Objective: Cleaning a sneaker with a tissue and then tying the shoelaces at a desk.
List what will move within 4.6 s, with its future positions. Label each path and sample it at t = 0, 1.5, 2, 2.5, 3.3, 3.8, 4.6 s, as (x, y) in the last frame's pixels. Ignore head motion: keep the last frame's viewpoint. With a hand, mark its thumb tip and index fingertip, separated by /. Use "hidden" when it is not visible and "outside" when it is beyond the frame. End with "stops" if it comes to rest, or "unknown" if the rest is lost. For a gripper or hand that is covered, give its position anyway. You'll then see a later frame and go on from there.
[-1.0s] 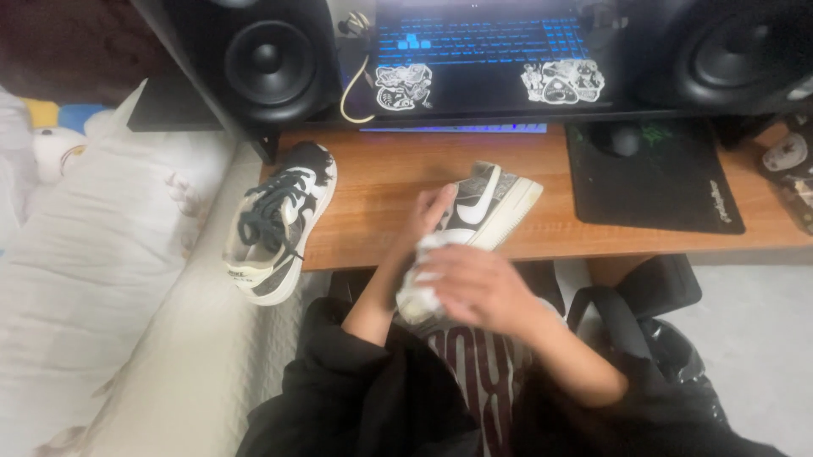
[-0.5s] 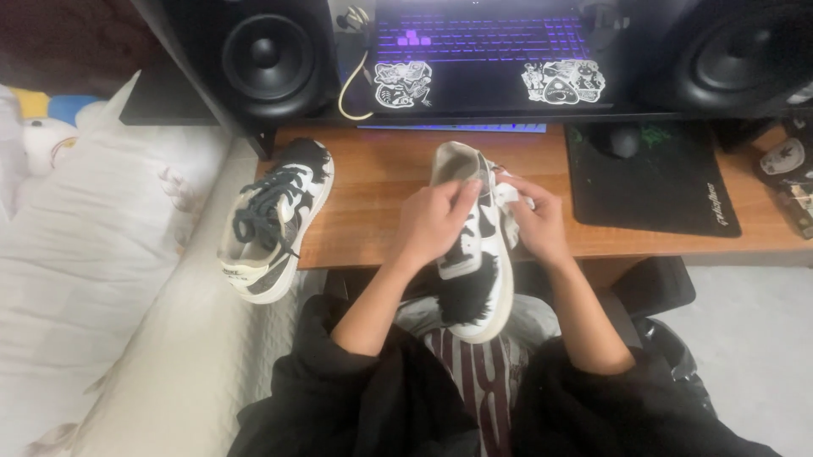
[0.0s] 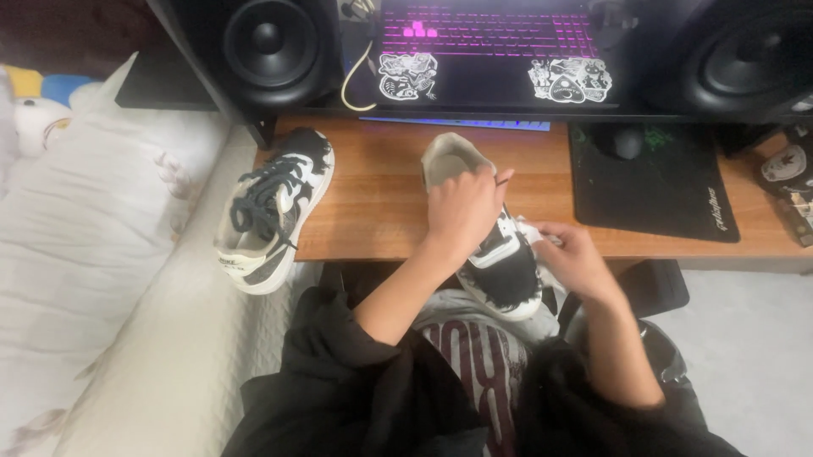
black and white sneaker: (485, 228) (431, 188) (424, 204) (423, 210) (418, 207) stops
crumpled white tissue: (531, 239) (475, 251) (522, 210) (489, 200) (463, 245) (456, 234) (424, 258)
left hand: (511, 178)/(483, 196) (433, 167)/(415, 177) (419, 185)/(403, 193) (416, 182)/(403, 187) (383, 161)/(380, 158) (416, 173)/(391, 156) (410, 174)/(397, 154)
right hand: (532, 247)/(519, 231) (482, 267)/(478, 252) (532, 203)/(529, 198) (494, 192)/(489, 193) (463, 269)/(454, 260) (447, 263)/(442, 252) (422, 279)/(417, 270)

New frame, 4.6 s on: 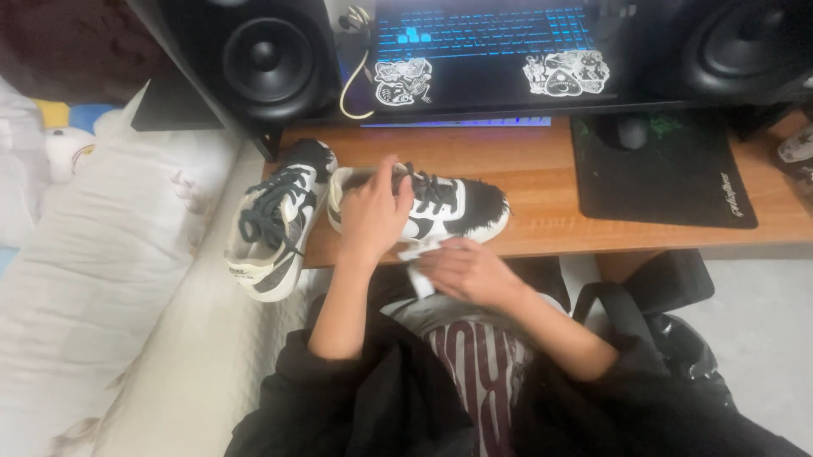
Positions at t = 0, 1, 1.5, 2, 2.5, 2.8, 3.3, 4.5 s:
crumpled white tissue: (422, 261) (645, 191) (656, 200) stops
dark shoelace: (428, 190) (428, 190) (424, 186) (420, 183) (400, 184) (418, 195) (423, 197) (434, 199)
left hand: (408, 180)/(395, 161) (397, 182)/(393, 164) (419, 195)/(422, 179) (392, 184)/(394, 174) (384, 186)/(378, 176) (427, 206)/(410, 181) (435, 213)/(429, 199) (428, 205)/(424, 202)
right hand: (424, 283)/(419, 274) (644, 202)/(646, 172) (404, 215)/(400, 182) (429, 195)/(424, 189) (425, 185)/(423, 183) (433, 189)/(435, 204) (449, 186)/(440, 204) (511, 144)/(495, 172)

